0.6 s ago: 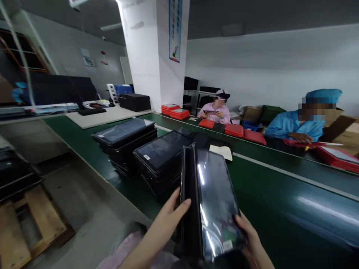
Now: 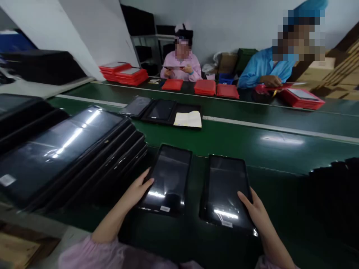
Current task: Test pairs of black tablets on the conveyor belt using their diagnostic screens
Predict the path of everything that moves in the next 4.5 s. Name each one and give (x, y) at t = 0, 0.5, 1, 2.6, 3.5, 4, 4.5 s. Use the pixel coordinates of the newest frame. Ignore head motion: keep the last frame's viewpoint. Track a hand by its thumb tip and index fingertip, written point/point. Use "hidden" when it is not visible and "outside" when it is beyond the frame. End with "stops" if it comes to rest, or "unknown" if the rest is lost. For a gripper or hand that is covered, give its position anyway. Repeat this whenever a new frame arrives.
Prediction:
black tablet: (227, 191) (218, 187) (216, 188) (212, 176) (212, 168) stops
black tablet: (167, 179) (172, 179) (171, 181) hidden (177, 159) stops
left hand: (156, 175)/(155, 169) (190, 160)/(188, 150) (191, 158)/(190, 152) unknown
right hand: (235, 187)/(235, 182) (229, 170)/(233, 165) (228, 169)/(232, 164) (229, 170)/(230, 163) (224, 169)/(222, 165) (221, 176)/(214, 172) (208, 180)/(210, 195)

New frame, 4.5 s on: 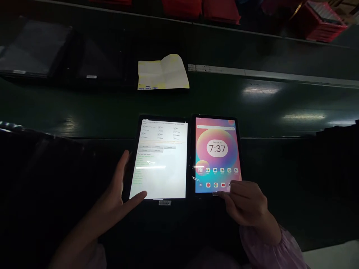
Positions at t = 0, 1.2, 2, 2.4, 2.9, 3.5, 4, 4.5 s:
left hand: (143, 183)/(121, 150) (123, 174)/(103, 148) (135, 188)/(119, 153) (132, 173)/(122, 154) unknown
right hand: (223, 188)/(227, 208) (222, 189)/(209, 189) (241, 162)/(229, 160) (235, 149)/(225, 146) (238, 149)/(228, 147) (213, 161)/(204, 160) (238, 149)/(229, 147) (236, 149)/(226, 146)

